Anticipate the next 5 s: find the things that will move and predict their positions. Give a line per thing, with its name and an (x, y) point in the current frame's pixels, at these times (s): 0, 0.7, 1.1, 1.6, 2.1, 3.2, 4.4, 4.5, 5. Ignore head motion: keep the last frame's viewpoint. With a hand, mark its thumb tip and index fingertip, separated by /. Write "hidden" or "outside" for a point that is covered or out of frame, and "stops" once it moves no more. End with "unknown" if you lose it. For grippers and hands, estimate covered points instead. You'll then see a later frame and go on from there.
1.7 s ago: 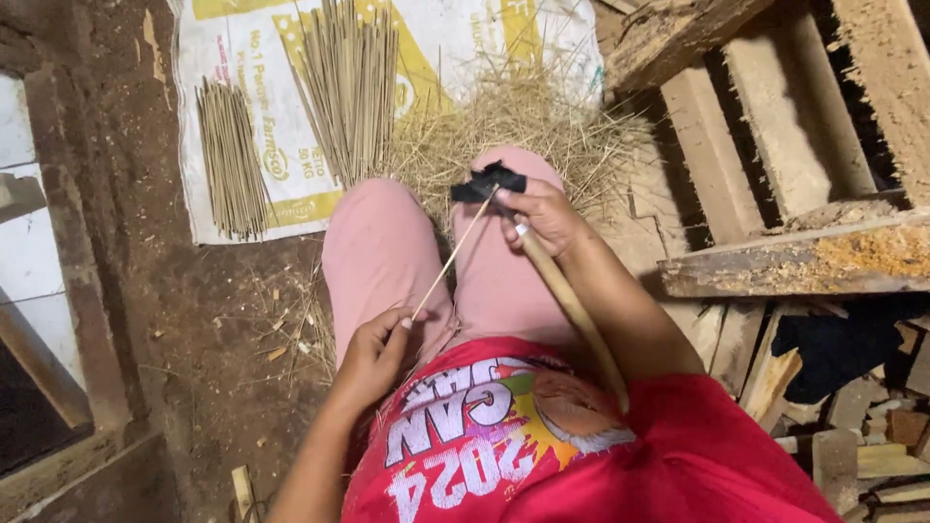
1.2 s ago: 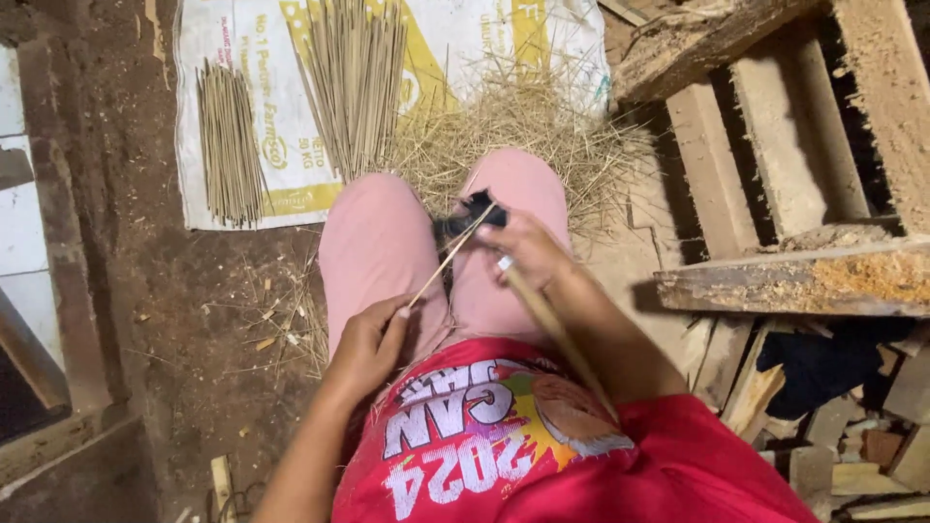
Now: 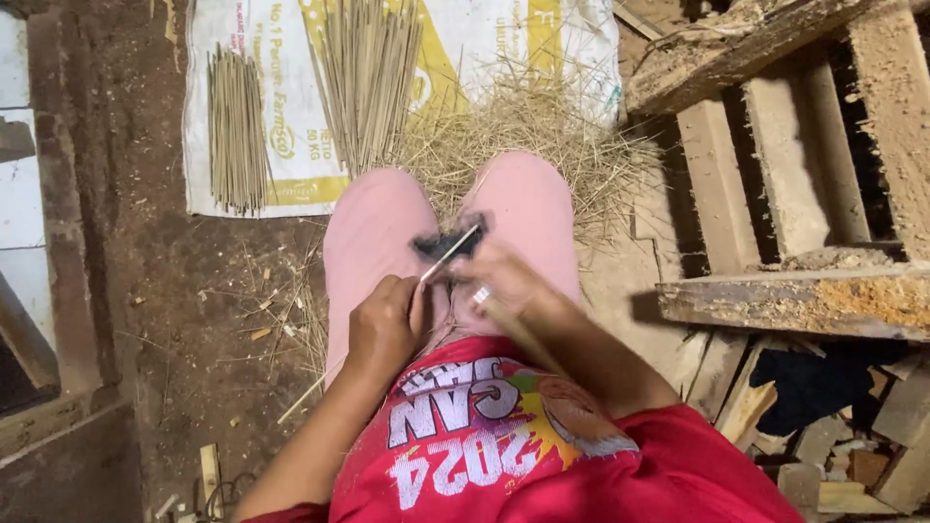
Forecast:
knife with long curved wooden handle: (529, 340) (609, 299) (541, 312) (560, 301) (570, 287) (576, 292) (603, 259) (592, 244) (383, 237)
thin bamboo stick: (427, 276) (440, 275) (450, 275) (481, 223) (468, 230) (469, 234) (286, 329) (236, 259) hidden
left hand: (420, 291)/(417, 291) (321, 266)/(320, 253) (430, 300)/(456, 285) (410, 305)/(420, 305) (408, 305)/(417, 300) (405, 304)/(410, 302) (282, 339)/(291, 331) (225, 307)/(236, 303) (271, 236)/(270, 232)
right hand: (459, 254)/(460, 251) (615, 167)/(569, 164) (490, 212)/(477, 203) (495, 207)/(485, 203) (492, 179)/(483, 153) (505, 183)/(497, 152) (595, 137)/(597, 147) (581, 117)/(570, 110) (310, 171)/(314, 175)

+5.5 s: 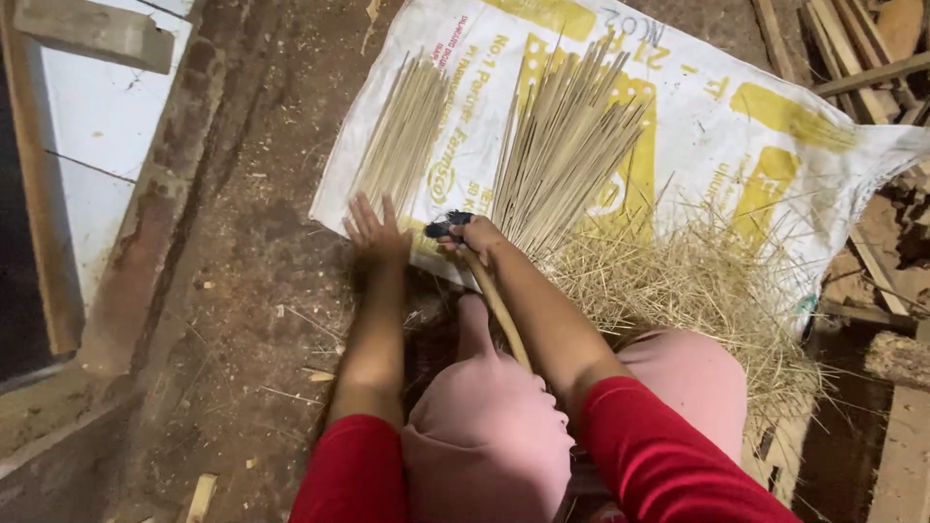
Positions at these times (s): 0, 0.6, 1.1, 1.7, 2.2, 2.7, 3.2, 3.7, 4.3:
knife with long curved wooden handle: (496, 301) (713, 384) (779, 467) outside outside outside outside outside outside
thin bamboo stick: hidden (490, 164) (484, 146) (695, 395) (719, 448) (724, 482) (705, 469) (697, 475) (712, 483)
left hand: (409, 231)/(383, 192) (492, 232)/(483, 213) (481, 220)/(479, 217) (631, 432)/(628, 433) (612, 513)/(608, 505) outside outside outside outside
right hand: (450, 225)/(450, 228) (675, 253)/(677, 253) (778, 328)/(773, 315) (805, 393)/(788, 375) (676, 475)/(680, 466) (681, 507)/(678, 498) (843, 516)/outside (837, 428)/(843, 433) (819, 479)/(811, 482)

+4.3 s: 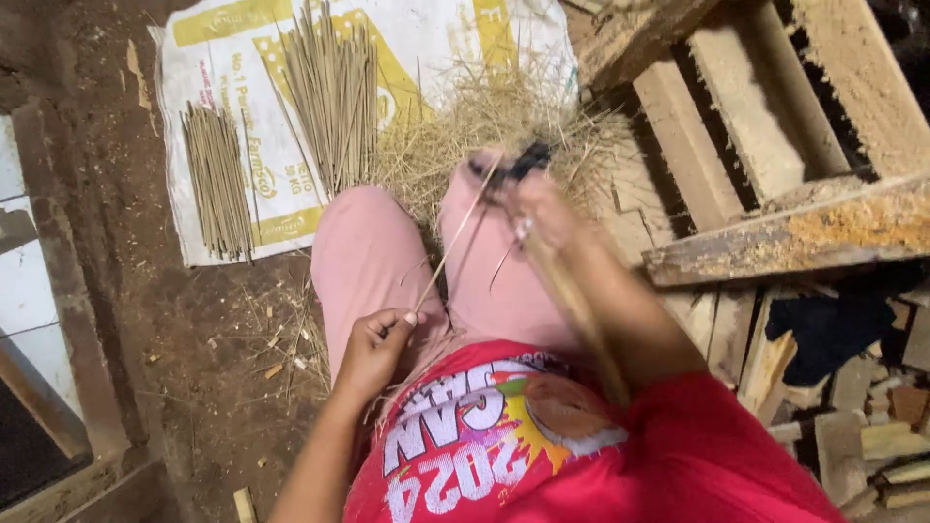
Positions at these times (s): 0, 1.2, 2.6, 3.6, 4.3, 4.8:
knife with long curved wooden handle: (561, 291) (520, 334) (592, 270) (566, 287) (549, 298) (561, 297)
thin bamboo stick: (456, 235) (462, 230) (462, 236) (457, 239) (424, 294) (428, 298)
left hand: (413, 319)/(424, 327) (417, 304)/(415, 305) (403, 310)/(399, 316) (391, 309)/(390, 313) (421, 305)/(424, 303) (428, 306)/(433, 314)
right hand: (485, 178)/(486, 185) (442, 269)/(438, 258) (557, 157)/(558, 149) (499, 197)/(499, 192) (474, 199)/(462, 186) (507, 196)/(504, 189)

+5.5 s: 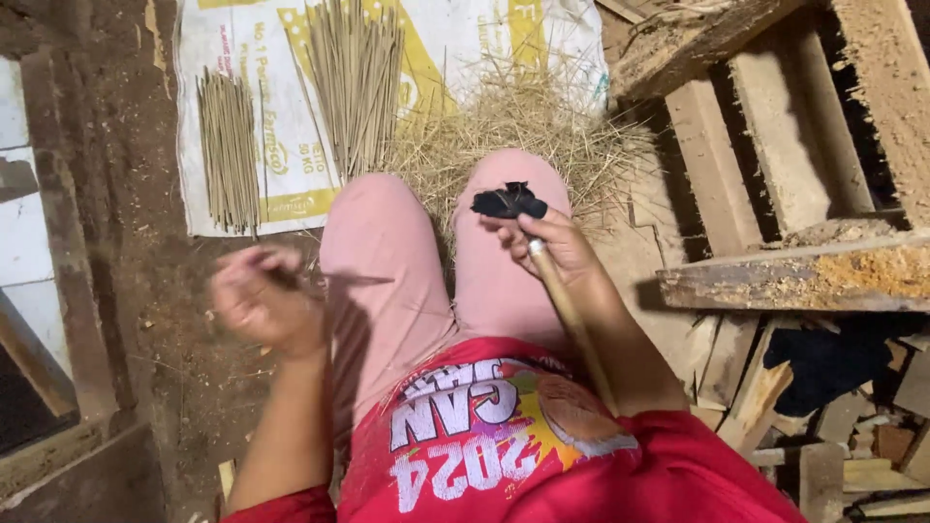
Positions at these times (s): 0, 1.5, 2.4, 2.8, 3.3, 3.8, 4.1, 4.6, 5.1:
knife with long curved wooden handle: (567, 308) (563, 302) (571, 293) (589, 273) (585, 271) (587, 269) (539, 319) (566, 297) (582, 281)
thin bamboo stick: hidden (460, 241) (475, 229) (477, 234) (480, 234) (479, 229) (471, 231) (467, 243) (470, 249)
left hand: (229, 265)/(257, 252) (422, 293)/(426, 281) (424, 303)/(431, 296) (422, 308)/(431, 301) (423, 308)/(433, 301) (425, 310)/(438, 296) (424, 308)/(441, 296) (421, 313)/(443, 303) (424, 314)/(451, 307)
right hand: (521, 218)/(510, 201) (507, 198)/(507, 196) (514, 187)/(513, 180) (542, 162)/(543, 154) (547, 157)/(546, 152) (543, 152)/(541, 146) (464, 246)/(459, 234) (491, 204)/(489, 194) (519, 174)/(513, 164)

